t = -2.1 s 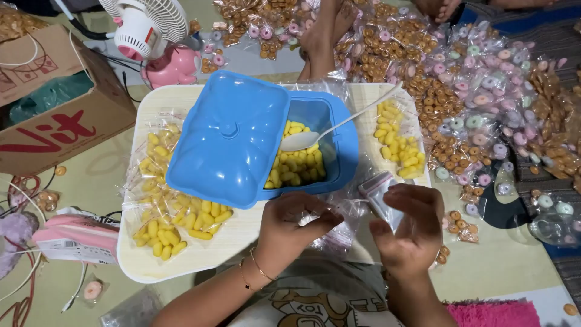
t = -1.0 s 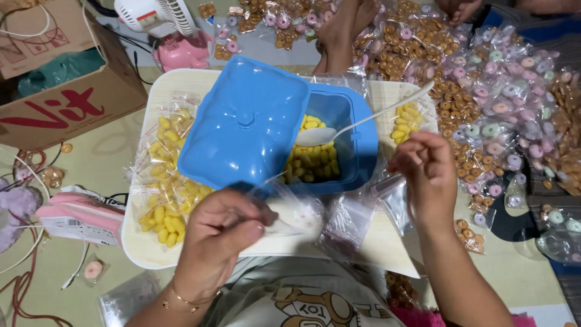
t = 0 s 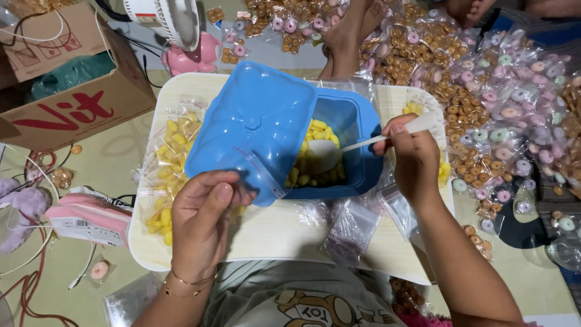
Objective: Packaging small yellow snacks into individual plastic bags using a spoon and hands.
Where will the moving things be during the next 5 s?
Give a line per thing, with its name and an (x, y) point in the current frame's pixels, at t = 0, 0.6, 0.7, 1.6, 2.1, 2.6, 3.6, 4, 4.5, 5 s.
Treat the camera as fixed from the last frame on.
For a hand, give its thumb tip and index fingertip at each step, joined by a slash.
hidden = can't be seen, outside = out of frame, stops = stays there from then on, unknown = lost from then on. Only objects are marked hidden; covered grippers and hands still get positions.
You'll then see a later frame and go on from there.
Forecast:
white plastic spoon: (361, 144) (394, 142) (411, 133) (442, 132) (438, 129) (384, 132) (437, 129) (433, 128) (429, 130) (439, 124)
small clear zip bag: (252, 177) (265, 171) (276, 169) (327, 175) (344, 189) (308, 128) (308, 146) (319, 150) (315, 146) (315, 139)
yellow oval snack: hidden (328, 144) (340, 142) (358, 157) (349, 183) (314, 130) (389, 141) (378, 128) (363, 142) (370, 151)
left hand: (226, 190)/(234, 176) (241, 181)/(247, 173) (258, 174)/(260, 166) (318, 170)/(328, 151) (322, 173)/(347, 163) (310, 135)/(310, 117) (308, 137)/(301, 95) (315, 140)/(307, 99) (319, 135)/(309, 100) (318, 131)/(312, 101)
right hand: (399, 127)/(386, 132) (456, 125)/(441, 124) (480, 115)/(465, 117) (551, 80)/(525, 92) (512, 73)/(492, 87) (450, 110)/(436, 114) (526, 94)/(506, 102) (520, 91)/(501, 102) (509, 95)/(494, 103) (532, 90)/(513, 97)

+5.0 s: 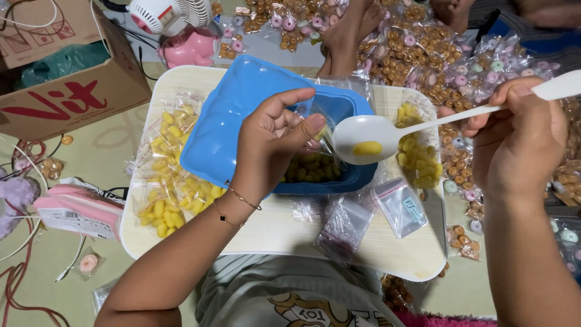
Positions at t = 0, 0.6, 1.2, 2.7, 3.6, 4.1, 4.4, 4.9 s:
white plastic spoon: (436, 123) (444, 119) (445, 117) (446, 126) (473, 135) (479, 154) (475, 152) (367, 140)
small clear zip bag: (314, 133) (324, 135) (328, 130) (322, 145) (351, 138) (351, 150) (348, 161) (233, 131)
yellow oval snack: (367, 148) (363, 128) (361, 139) (360, 129) (377, 134) (352, 153) (349, 171) (219, 152)
left hand: (318, 124)/(312, 96) (321, 119)/(321, 101) (327, 129)/(323, 111) (323, 153)/(314, 112) (349, 138)/(347, 117) (333, 137)/(355, 125) (343, 162)/(358, 136) (212, 159)/(224, 126)
right hand: (524, 93)/(506, 99) (550, 78)/(526, 86) (574, 77)/(543, 88) (529, 104)/(507, 111) outside/(576, 154) outside outside/(559, 172) (385, 140)/(391, 137)

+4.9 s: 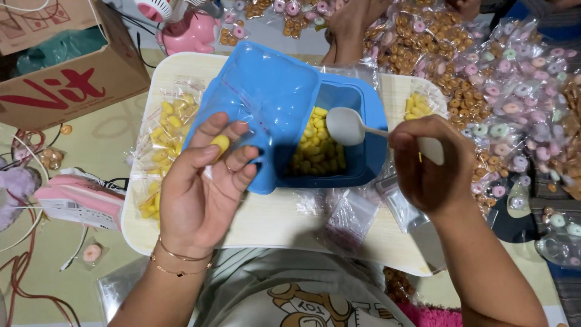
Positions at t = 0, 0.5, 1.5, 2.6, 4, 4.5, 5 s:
white plastic spoon: (377, 133) (369, 114) (372, 125) (383, 124) (378, 116) (372, 133) (422, 132)
small clear zip bag: (234, 123) (146, 140) (373, 252) (454, 309) (253, 144) (260, 145) (281, 138)
yellow oval snack: (219, 144) (155, 166) (353, 247) hidden (236, 162) (244, 163) (270, 155)
left hand: (212, 152)/(225, 117) (139, 153)/(146, 127) (370, 236)/(385, 229) (428, 308)/(449, 302) (233, 168)/(239, 137) (241, 171)/(250, 136) (274, 163)/(282, 130)
right hand: (397, 133)/(404, 131) (376, 126)/(375, 125) (395, 127)/(399, 98) (389, 258)/(381, 211) (410, 119)/(399, 124) (417, 119)/(395, 133) (500, 111)/(476, 123)

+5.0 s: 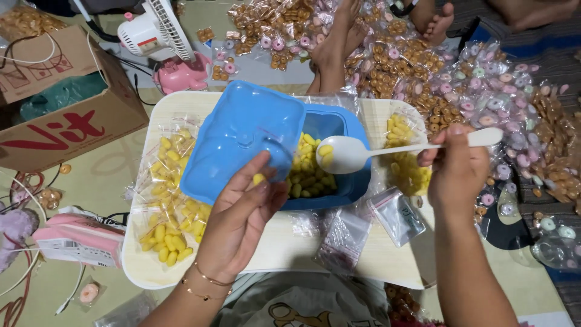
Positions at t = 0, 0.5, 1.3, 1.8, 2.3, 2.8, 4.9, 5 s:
white plastic spoon: (395, 150) (452, 126) (429, 135) (443, 142) (443, 143) (354, 164) (336, 184) (336, 184)
small clear zip bag: (269, 163) (336, 154) (330, 139) (331, 150) (327, 160) (310, 201) (339, 241) (336, 239)
yellow oval snack: (259, 180) (331, 165) (321, 163) (319, 167) hidden hidden hidden hidden
pair of yellow oval snacks: (326, 153) (360, 127) (328, 144) (329, 155) (314, 167) (298, 212) (332, 250) (325, 248)
left hand: (263, 188)/(269, 156) (332, 173)/(338, 144) (328, 165)/(338, 145) (333, 172)/(340, 141) (326, 169)/(338, 146) (291, 203)/(313, 183) (330, 233)/(353, 224) (321, 229)/(346, 220)
right hand: (463, 127)/(444, 138) outside/(557, 120) (552, 153)/(517, 145) (572, 156)/(532, 156) outside/(559, 162) (378, 190)/(381, 153) outside outside

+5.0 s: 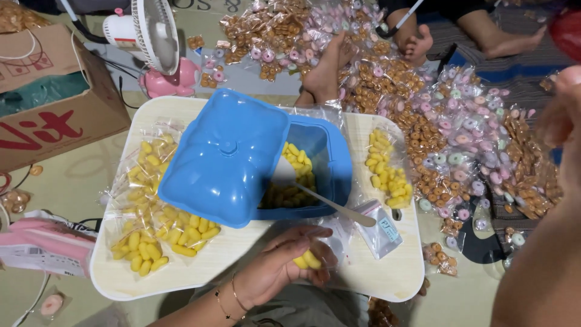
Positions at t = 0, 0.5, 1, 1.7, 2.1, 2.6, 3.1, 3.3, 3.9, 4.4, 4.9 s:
white plastic spoon: (318, 196) (318, 196) (350, 187) (353, 169) (330, 176) (351, 172) (389, 168) (382, 179) (398, 180) (338, 171) (333, 157)
small clear zip bag: (318, 251) (255, 215) (238, 213) (245, 207) (240, 198) (249, 194) (274, 193) (284, 195) (277, 206) (252, 199) (246, 202)
pair of yellow oval snacks: (307, 260) (244, 231) (225, 226) (232, 224) (229, 216) (236, 213) (267, 211) (274, 211) hidden hidden hidden
yellow oval snack: hidden hidden hidden hidden hidden (297, 167) (332, 154) (319, 168) hidden hidden hidden
left hand: (303, 240)/(328, 232) (230, 217)/(264, 198) (212, 215)/(245, 195) (220, 212)/(252, 193) (212, 207)/(238, 181) (249, 225)/(249, 177) (275, 217)/(281, 180) (283, 218)/(291, 182) (268, 220)/(285, 198) (243, 213)/(258, 190) (235, 219)/(251, 192)
right hand: (563, 85)/(553, 124) (367, 254)/(367, 186) (416, 173)/(408, 173) (394, 182)/(395, 184) (373, 172)/(365, 186) (413, 155)/(401, 169) (515, 157)/(489, 180) (512, 177)/(485, 191) (458, 215)/(458, 209) (378, 180)/(378, 169) (366, 169)/(358, 164)

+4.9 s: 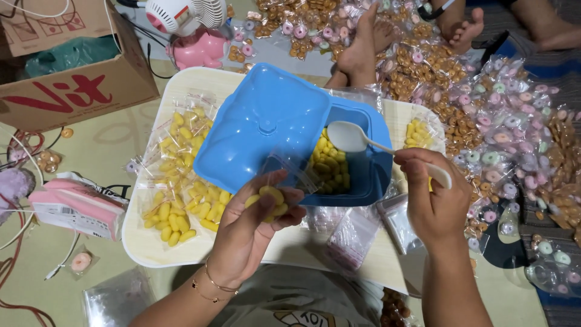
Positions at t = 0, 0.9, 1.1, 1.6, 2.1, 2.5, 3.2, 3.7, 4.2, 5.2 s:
white plastic spoon: (381, 147) (375, 157) (374, 160) (429, 154) (451, 147) (439, 168) (442, 179) (451, 182) (451, 176) (467, 173)
small clear zip bag: (278, 186) (280, 189) (281, 187) (286, 179) (331, 177) (334, 177) (331, 181) (336, 185) (339, 185) (346, 189)
yellow oval snack: hidden hidden hidden (347, 153) (364, 142) (344, 153) (337, 169) (341, 172) (339, 175) (344, 181)
left hand: (268, 202)/(283, 176) (268, 203)/(283, 178) (269, 203)/(284, 177) (257, 181)/(288, 156) (313, 173)/(336, 152) (331, 178)/(341, 160) (337, 185)/(338, 166) (342, 189)/(352, 175) (351, 189)/(357, 178) (332, 177)/(355, 166)
right hand: (406, 163)/(397, 156) (418, 160)/(401, 160) (418, 155)/(403, 159) (496, 143)/(485, 147) outside/(553, 143) (565, 174)/(533, 179) (572, 185)/(542, 195) outside/(554, 196) (578, 199)/(548, 192) outside/(561, 187)

